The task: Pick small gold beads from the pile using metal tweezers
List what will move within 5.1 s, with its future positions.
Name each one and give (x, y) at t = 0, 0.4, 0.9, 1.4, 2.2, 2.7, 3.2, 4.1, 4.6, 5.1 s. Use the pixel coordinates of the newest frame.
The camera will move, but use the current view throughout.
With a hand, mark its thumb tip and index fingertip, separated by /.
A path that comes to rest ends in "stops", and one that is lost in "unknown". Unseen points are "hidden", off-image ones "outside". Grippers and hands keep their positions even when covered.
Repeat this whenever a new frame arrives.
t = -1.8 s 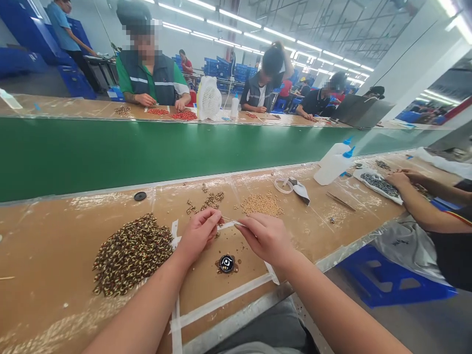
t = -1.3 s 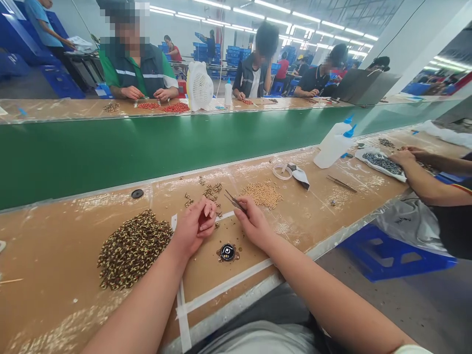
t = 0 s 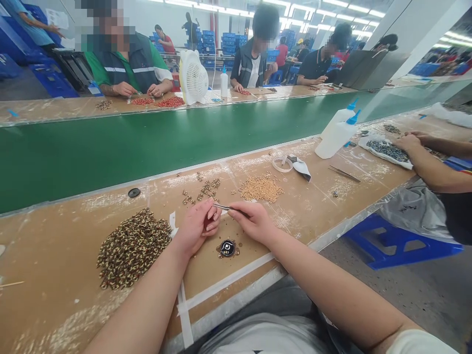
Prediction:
right hand: (228, 212)/(223, 212) (229, 211)/(224, 214) (228, 211)/(224, 214) (228, 210)/(224, 214) (226, 211)/(224, 214) (227, 211)/(224, 215) (227, 211)/(225, 214) (226, 211)/(224, 215) (226, 212)/(224, 216) (227, 208)/(233, 217)

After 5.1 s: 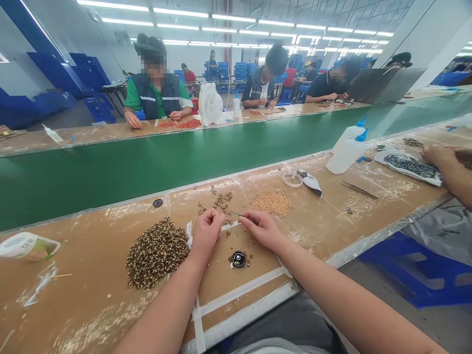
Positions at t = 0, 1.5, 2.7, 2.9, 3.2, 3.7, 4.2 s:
metal tweezers: (237, 214) (260, 203) (238, 207) (241, 206) (233, 209) (232, 209) (243, 201)
left hand: (228, 213)/(215, 226) (223, 211)/(223, 208) (210, 204)/(216, 207) (211, 204)/(217, 208) (209, 204)/(214, 208) (212, 203)/(215, 208) (220, 205)/(223, 212)
right hand: (240, 218)/(245, 228) (250, 205)/(250, 212) (227, 211)/(228, 214) (228, 210)/(228, 213) (222, 214)/(221, 215) (221, 214)/(220, 218) (231, 202)/(230, 207)

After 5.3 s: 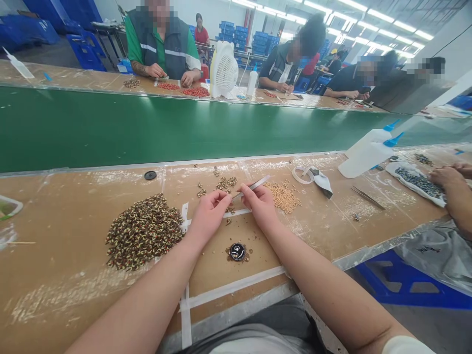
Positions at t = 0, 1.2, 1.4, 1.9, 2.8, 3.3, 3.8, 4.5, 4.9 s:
metal tweezers: (249, 189) (245, 187) (247, 185) (252, 186) (253, 186) (254, 188) (253, 191) (258, 195) (258, 196)
left hand: (231, 195)/(230, 204) (235, 200)/(232, 211) (236, 199)/(232, 210) (229, 193)/(221, 207) (236, 199)/(221, 210) (235, 199)/(221, 210) (236, 199)/(225, 210) (238, 204)/(226, 213) (241, 206)/(228, 216)
right hand: (241, 185)/(238, 192) (236, 186)/(232, 201) (236, 186)/(234, 203) (238, 187)/(234, 194) (248, 181)/(240, 195) (245, 182)/(237, 195) (242, 186)/(236, 196) (238, 192)/(236, 202) (234, 195)/(237, 204)

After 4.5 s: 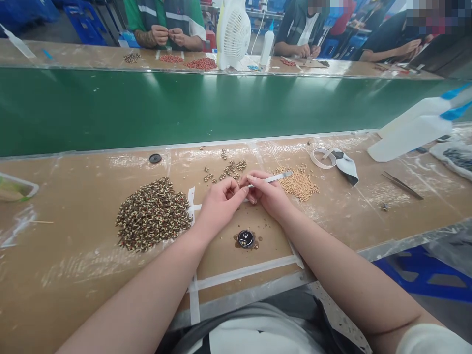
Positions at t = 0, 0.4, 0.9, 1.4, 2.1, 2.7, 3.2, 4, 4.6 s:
metal tweezers: (269, 180) (269, 181) (266, 184) (267, 182) (267, 180) (288, 164) (271, 178) (265, 169) (278, 163)
left hand: (247, 189)/(233, 199) (250, 191)/(235, 202) (252, 198)/(239, 206) (250, 197)/(239, 205) (248, 186)/(235, 192) (229, 171)/(218, 176) (245, 180)/(240, 187) (225, 166)/(225, 166) (232, 175)/(223, 169)
right hand: (246, 176)/(244, 187) (242, 180)/(245, 190) (237, 183)/(246, 195) (238, 181)/(247, 194) (242, 177)/(238, 178) (272, 154)/(267, 160) (253, 172)/(249, 176) (256, 166)/(249, 177) (268, 162)/(268, 169)

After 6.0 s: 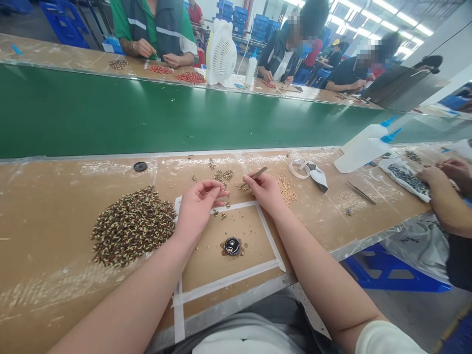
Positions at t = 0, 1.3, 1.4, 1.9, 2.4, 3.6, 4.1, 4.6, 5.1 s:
metal tweezers: (254, 177) (252, 182) (252, 182) (246, 186) (243, 186) (240, 190) stops
left hand: (224, 185)/(221, 186) (231, 189)/(226, 206) (231, 188)/(226, 206) (228, 187)/(223, 204) (229, 189)/(225, 206) (230, 193)/(227, 207) stops
right hand: (244, 176)/(244, 181) (243, 182)/(240, 189) (242, 183)/(240, 188) (241, 183)/(237, 188) (241, 178)/(234, 190) (230, 189)/(229, 197) stops

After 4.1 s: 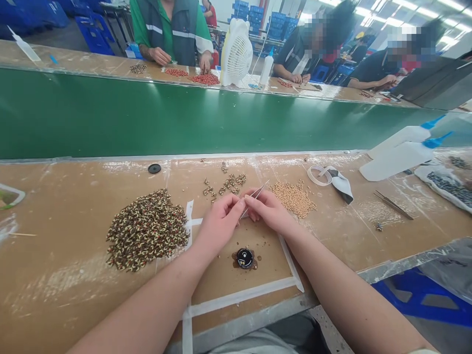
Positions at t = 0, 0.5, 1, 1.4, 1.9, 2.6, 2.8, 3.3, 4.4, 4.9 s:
metal tweezers: (254, 199) (255, 197) (255, 198) (254, 197) (255, 198) (255, 192) (252, 185) (256, 191) (260, 192) (277, 179)
left hand: (244, 200)/(240, 215) (244, 200)/(240, 215) (244, 200)/(240, 215) (244, 200)/(240, 215) (244, 200)/(239, 216) (241, 194)/(237, 211) (236, 192)/(233, 210) (243, 195)/(236, 213) (241, 196)/(237, 201) (239, 194)/(239, 192)
right hand: (243, 197)/(242, 204) (243, 196)/(242, 205) (243, 196)/(242, 204) (244, 197)/(242, 205) (244, 197)/(242, 205) (240, 214)/(230, 196) (241, 207)/(234, 188) (265, 181)/(255, 188) (273, 174)/(261, 189) (277, 171)/(268, 179)

